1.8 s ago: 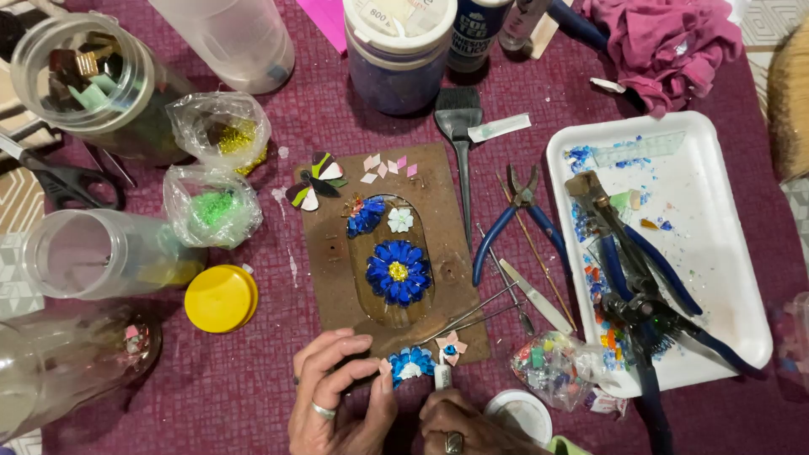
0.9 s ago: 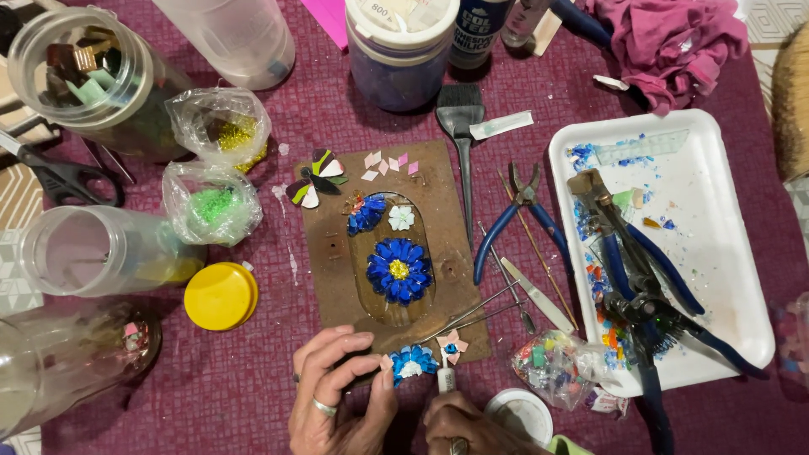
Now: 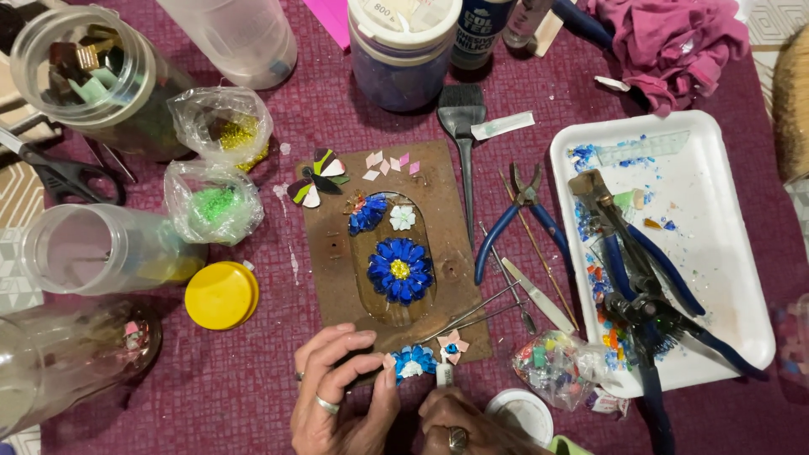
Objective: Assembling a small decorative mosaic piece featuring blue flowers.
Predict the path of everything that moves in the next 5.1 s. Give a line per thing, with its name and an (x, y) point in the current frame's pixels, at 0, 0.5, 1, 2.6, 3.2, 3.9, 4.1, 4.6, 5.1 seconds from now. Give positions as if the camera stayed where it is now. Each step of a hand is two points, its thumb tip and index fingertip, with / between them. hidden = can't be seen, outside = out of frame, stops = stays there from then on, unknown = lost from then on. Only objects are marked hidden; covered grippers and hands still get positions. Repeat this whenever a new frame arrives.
white glue syringe: (445, 374) (445, 377) (444, 375) (521, 386) (502, 382) stops
left hand: (391, 360)/(377, 356) (392, 356)/(377, 355) (392, 356)/(378, 352) (436, 377)/(431, 367) (436, 374)/(434, 360) (437, 375)/(433, 360) stops
right hand: (429, 451)/(442, 447) outside (428, 454)/(433, 448) (481, 436)/(482, 438) outside outside outside stops

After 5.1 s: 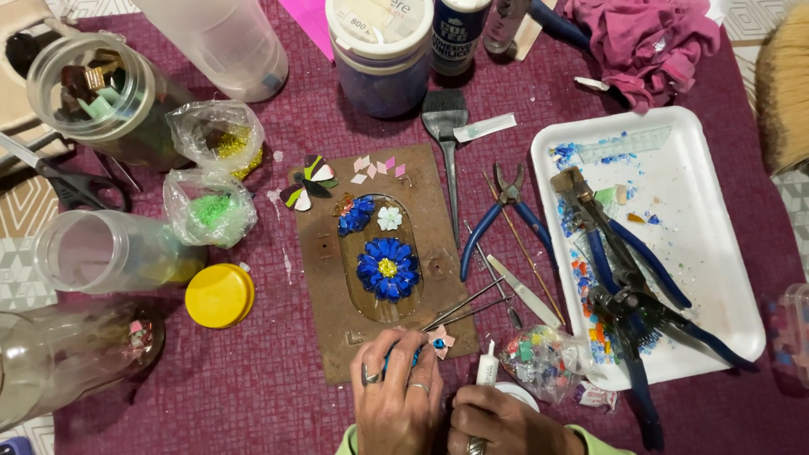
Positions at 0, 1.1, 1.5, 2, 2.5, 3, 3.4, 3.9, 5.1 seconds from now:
right hand: (476, 448)/(466, 442) (473, 453)/(462, 441) (467, 448)/(462, 439) (474, 451)/(465, 445) (457, 440)/(464, 438) (476, 453)/(462, 439) stops

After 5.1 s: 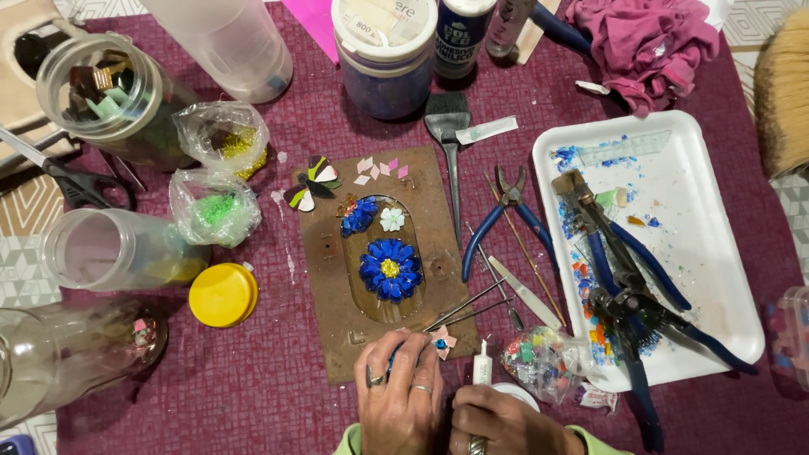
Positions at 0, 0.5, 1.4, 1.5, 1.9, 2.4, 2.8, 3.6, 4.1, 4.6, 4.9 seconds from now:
left hand: (433, 358)/(429, 345) (433, 358)/(430, 345) (434, 357)/(428, 345) (435, 357)/(429, 346) (434, 357)/(430, 346) (434, 358)/(429, 344) (434, 356)/(428, 344) (437, 362)/(432, 345) (433, 377)/(420, 356) (427, 367)/(419, 354) (428, 366)/(422, 355)

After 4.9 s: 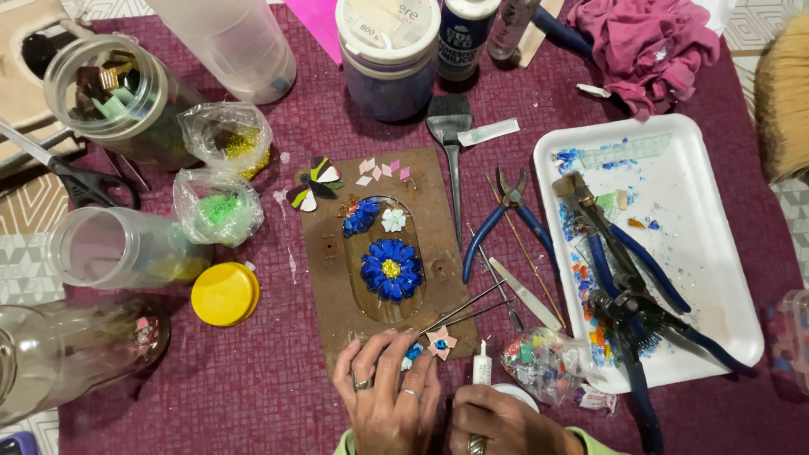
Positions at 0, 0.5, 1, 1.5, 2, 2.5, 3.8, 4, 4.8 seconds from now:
white glue syringe: (482, 370) (481, 370) (481, 370) (479, 370) (479, 370) (480, 371) (482, 372) (482, 371) (527, 356)
right hand: (480, 448)/(470, 444) (477, 449)/(469, 444) (476, 446)/(468, 445) (463, 442)/(464, 443) (466, 443)/(466, 443) (476, 448)/(464, 447) (462, 444)/(466, 445) (478, 450)/(468, 447) (452, 399)/(454, 392)

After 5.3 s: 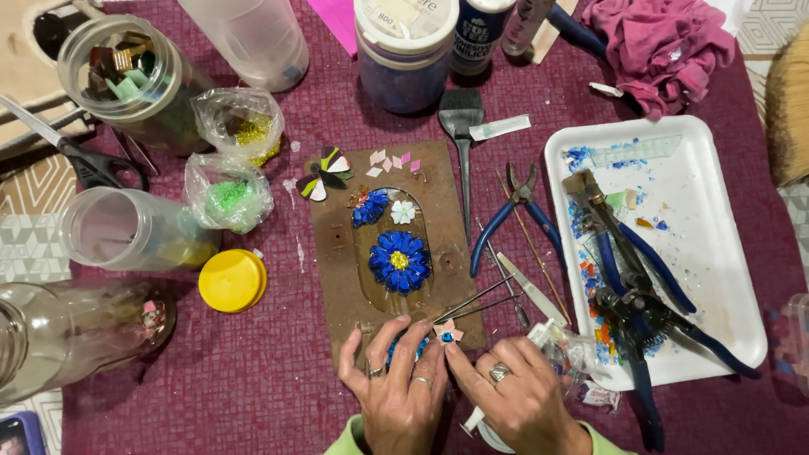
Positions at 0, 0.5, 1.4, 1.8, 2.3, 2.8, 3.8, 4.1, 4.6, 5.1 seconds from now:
white glue syringe: (478, 416) (475, 411) (463, 382) (458, 373) (455, 369) (456, 369) (458, 364) (459, 365) (458, 366) (465, 370)
right hand: (473, 391)/(453, 340) (460, 373)/(454, 344) outside outside outside outside outside/(485, 447) (461, 453)/(481, 443) outside/(479, 447) (471, 450)/(489, 446)

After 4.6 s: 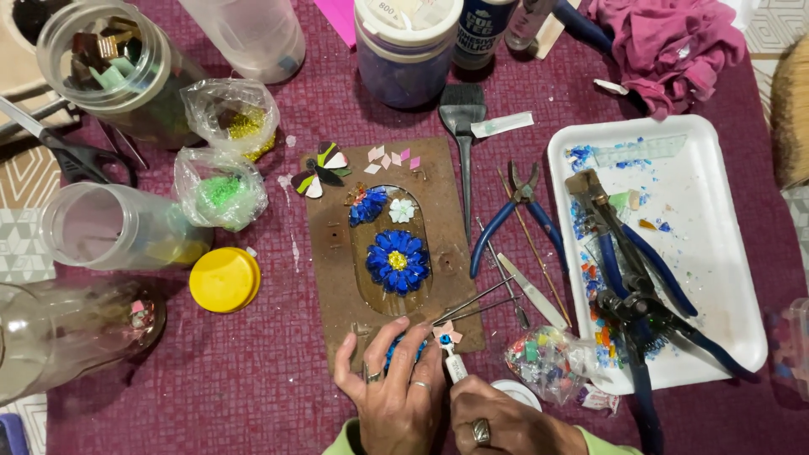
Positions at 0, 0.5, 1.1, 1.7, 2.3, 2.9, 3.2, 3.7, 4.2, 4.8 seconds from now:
white glue syringe: (456, 367) (463, 370) (457, 367) (460, 365) (458, 365) (458, 364) (459, 365) (458, 365) (484, 377) (578, 273)
right hand: outside/(478, 449) (469, 452)/(488, 448) (467, 454)/(483, 448) outside/(491, 445) (469, 454)/(488, 443) outside/(489, 446) (466, 452)/(488, 442) outside/(493, 448) (485, 443)/(500, 440) (517, 363)/(519, 339)

